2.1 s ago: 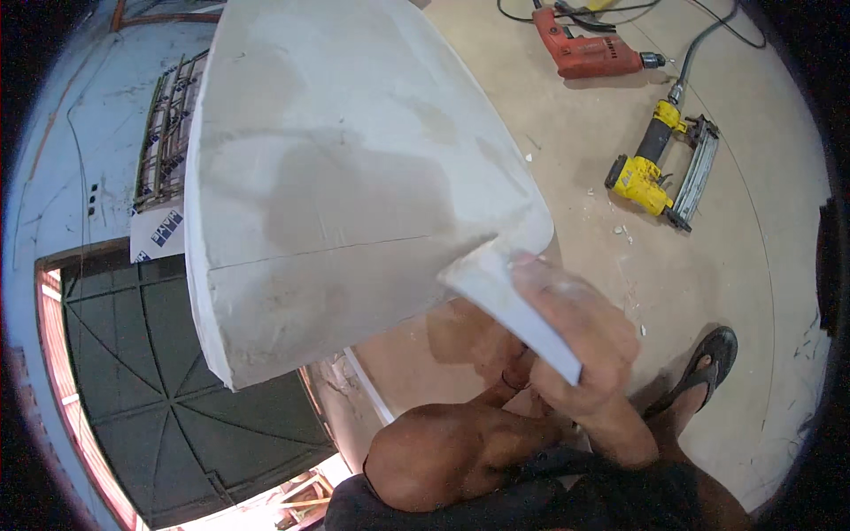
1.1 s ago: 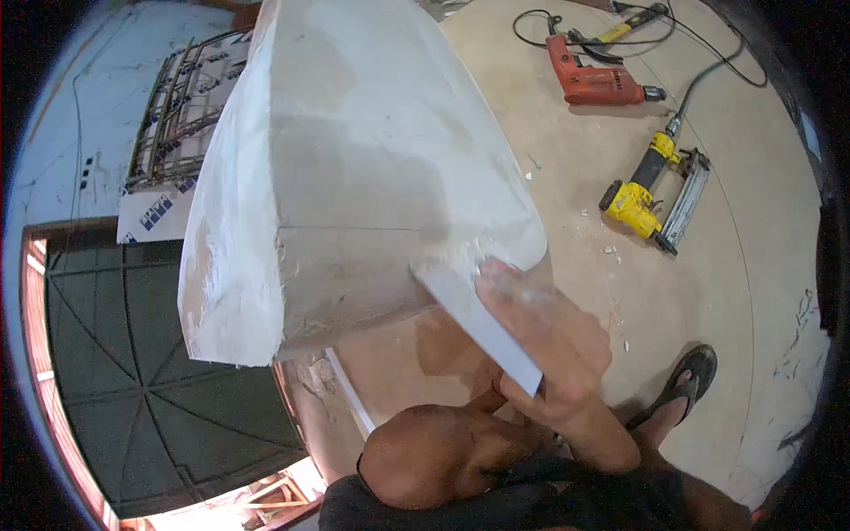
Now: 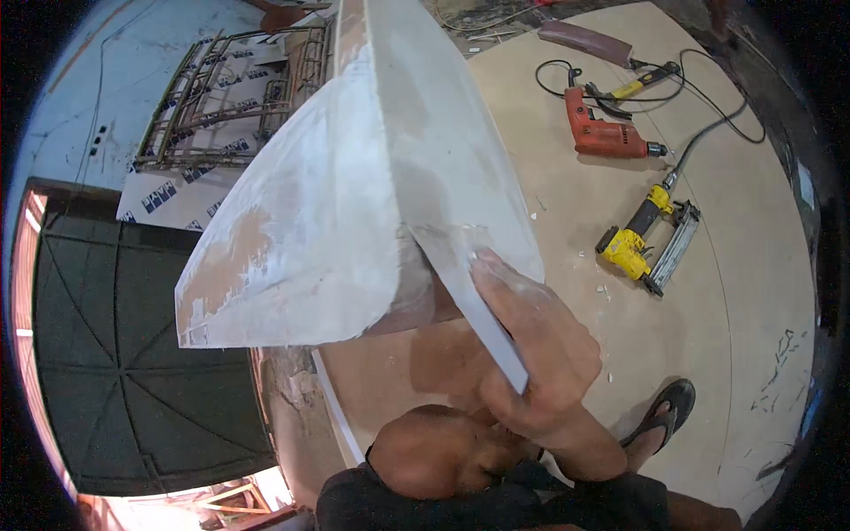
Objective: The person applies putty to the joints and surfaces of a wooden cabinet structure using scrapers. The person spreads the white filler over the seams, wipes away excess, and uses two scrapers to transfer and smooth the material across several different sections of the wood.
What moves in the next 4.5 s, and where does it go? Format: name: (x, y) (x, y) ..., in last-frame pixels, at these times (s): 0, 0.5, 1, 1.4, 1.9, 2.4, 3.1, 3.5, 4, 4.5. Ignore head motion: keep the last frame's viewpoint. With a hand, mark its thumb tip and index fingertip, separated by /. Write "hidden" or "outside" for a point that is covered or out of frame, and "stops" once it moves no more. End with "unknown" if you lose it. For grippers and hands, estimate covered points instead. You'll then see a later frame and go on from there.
flat metal scraper with a white face: (465, 289) (440, 270) (437, 266) (493, 357) (571, 269) (493, 171) (555, 307) (353, 293) (734, 215) hidden
dark metal scraper loaded with putty: hidden hidden hidden hidden (548, 369) (563, 350) (572, 344) (581, 337) (582, 340) (572, 388)
left hand: (487, 462)/(505, 447) (488, 464)/(491, 444) (484, 462)/(497, 452) (497, 448)/(507, 433) (565, 394)/(578, 363) (550, 353)/(546, 334) (559, 346)/(553, 328) (559, 347)/(555, 330) (564, 345)/(565, 325) (555, 385)/(561, 350)
right hand: (517, 323)/(493, 267) (504, 319)/(485, 244) (505, 337)/(473, 239) (525, 384)/(516, 341) (576, 280)/(569, 244) (675, 193)/(511, 121) (647, 333)/(576, 245) (403, 290)/(347, 250) (784, 327)/(707, 52) unknown

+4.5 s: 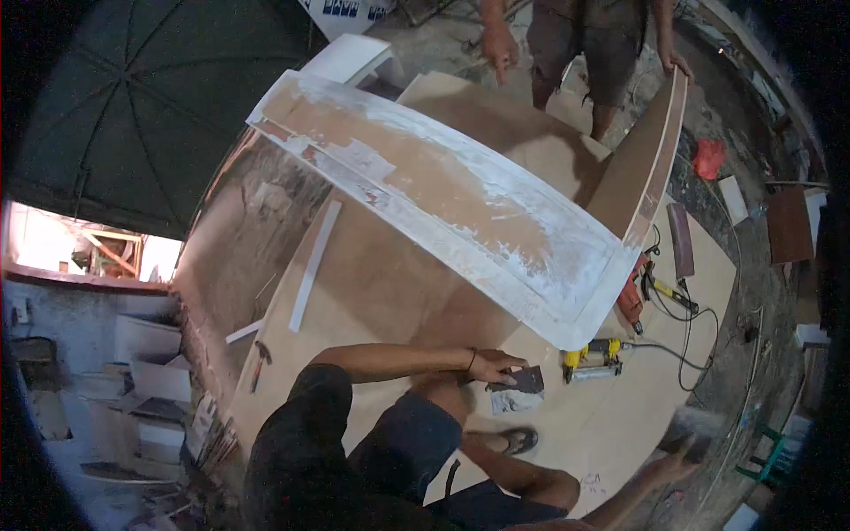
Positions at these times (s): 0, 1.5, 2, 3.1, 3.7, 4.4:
flat metal scraper with a white face: (693, 431) (377, 179) (387, 185) hidden hidden (53, 242)
dark metal scraper loaded with putty: (517, 389) (282, 289) (284, 290) hidden hidden (58, 154)
left hand: (514, 381)/(525, 367) (266, 292)/(263, 274) (263, 294)/(263, 278) unknown
right hand: (694, 434)/(698, 438) (395, 173)/(431, 132) (411, 185)/(439, 139) unknown

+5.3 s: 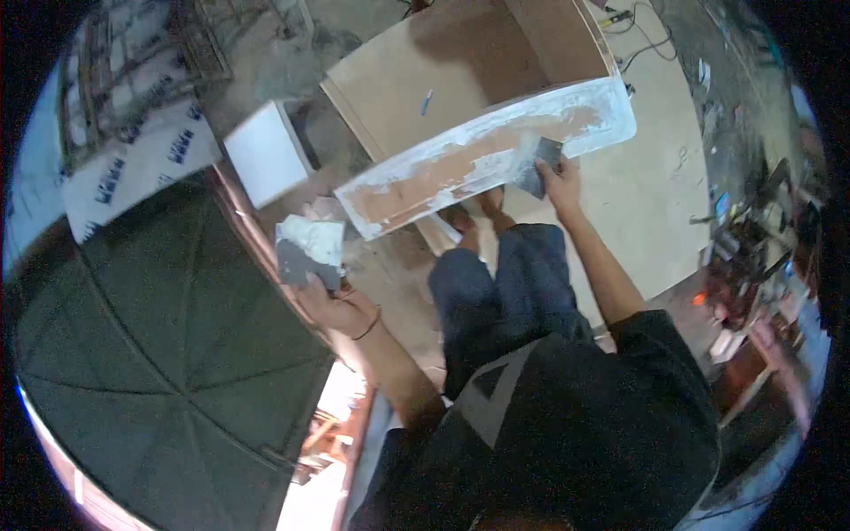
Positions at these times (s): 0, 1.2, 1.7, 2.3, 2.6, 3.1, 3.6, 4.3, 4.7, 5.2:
flat metal scraper with a white face: (535, 165) (577, 170) (586, 300) (611, 279) (533, 214) (465, 140) (458, 130) (471, 124) (468, 120) (455, 93)
dark metal scraper loaded with putty: (309, 252) (346, 75) outside outside outside outside (470, 14) outside outside outside
left hand: (311, 275)/(298, 268) (344, 87)/(317, 71) outside outside outside outside (438, 6)/(468, 7) outside outside/(510, 18) (441, 79)/(461, 75)
right hand: (539, 160)/(543, 152) (589, 169)/(581, 166) (583, 302)/(581, 302) (605, 289)/(613, 297) (529, 233)/(533, 238) (465, 138)/(465, 149) (457, 131)/(460, 141) (450, 130)/(478, 132) (450, 117)/(474, 129) (460, 124)/(482, 135)

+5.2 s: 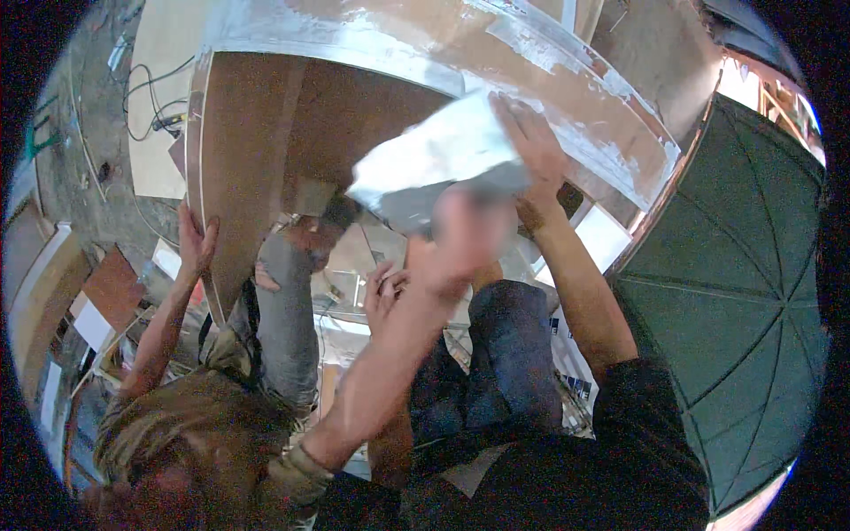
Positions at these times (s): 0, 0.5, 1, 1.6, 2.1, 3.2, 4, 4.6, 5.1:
flat metal scraper with a white face: (477, 169) (454, 205) (545, 267) (604, 314) (612, 320) (611, 313) (626, 296) (633, 280) (635, 287)
left hand: (484, 211)/(453, 188) (644, 173)/(638, 155) (648, 210)/(645, 190) (634, 226)/(629, 213) (453, 316)/(445, 299) (419, 324)/(412, 309) (414, 309)/(407, 296) (429, 291)/(422, 284) (421, 281)/(415, 273)
right hand: (517, 140)/(511, 103) (486, 214)/(470, 186) (564, 312)/(572, 295) (606, 322)/(608, 313) (614, 328)/(615, 318) (613, 324)/(613, 313) (626, 303)/(623, 298) (633, 281)/(631, 274) (637, 288)/(635, 280)

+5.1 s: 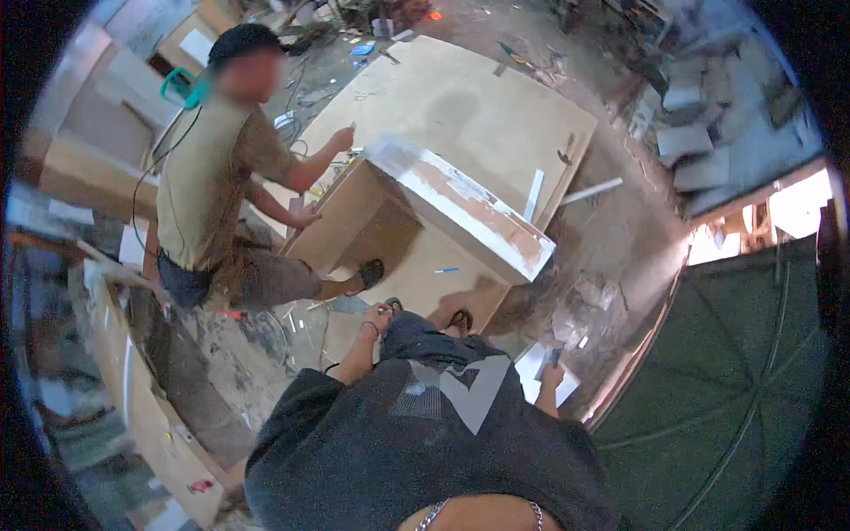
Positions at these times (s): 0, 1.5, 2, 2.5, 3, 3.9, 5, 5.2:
left hand: (388, 310)/(387, 306) (390, 313)/(390, 308) (392, 312)/(390, 309) (391, 315)/(389, 308) (388, 315)/(388, 310) (388, 315)/(388, 309) (409, 300)/(408, 294) (455, 295)/(454, 287)
right hand: (549, 358)/(551, 358) (551, 359)/(552, 355) (551, 361)/(550, 360) (548, 364)/(548, 362) (547, 365)/(547, 362) (549, 365)/(550, 364) (548, 371)/(548, 370) (547, 377)/(547, 376)

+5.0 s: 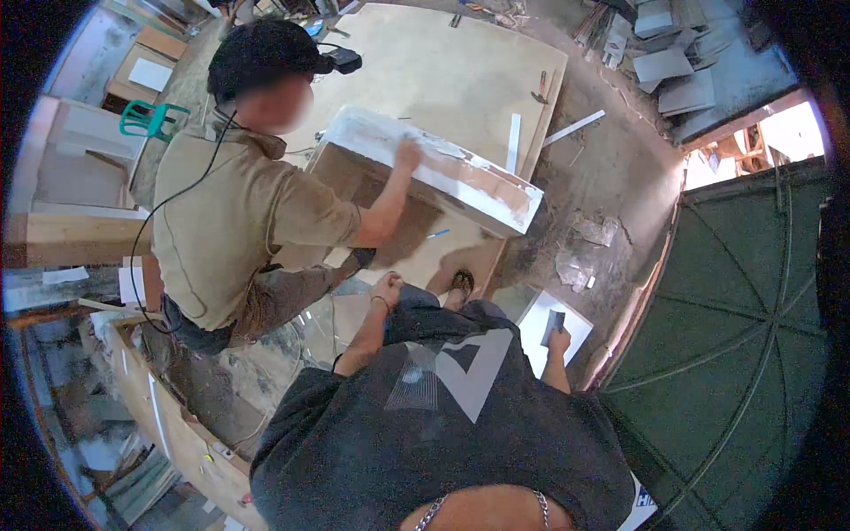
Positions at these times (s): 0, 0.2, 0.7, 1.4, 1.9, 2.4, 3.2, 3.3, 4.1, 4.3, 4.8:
flat metal scraper with a white face: (552, 327) (552, 330) (545, 389) (542, 392) (537, 390) (546, 336) stops
left hand: (401, 277)/(399, 271) (445, 264)/(444, 256) (485, 192)/(474, 170) (479, 183)/(470, 157) (459, 224)/(442, 203) (376, 272)/(369, 272) (383, 266)/(378, 270) (384, 266)/(379, 270) (381, 280)/(378, 287) stops
right hand: (554, 324)/(555, 322) (554, 331)/(554, 329) (543, 392)/(548, 389) (543, 394)/(549, 393) (536, 392)/(544, 395) (546, 333)/(546, 332) (543, 333)/(544, 332) (543, 332)/(544, 331) (550, 327)/(550, 325) (548, 321)/(547, 323) (544, 329)/(546, 327)

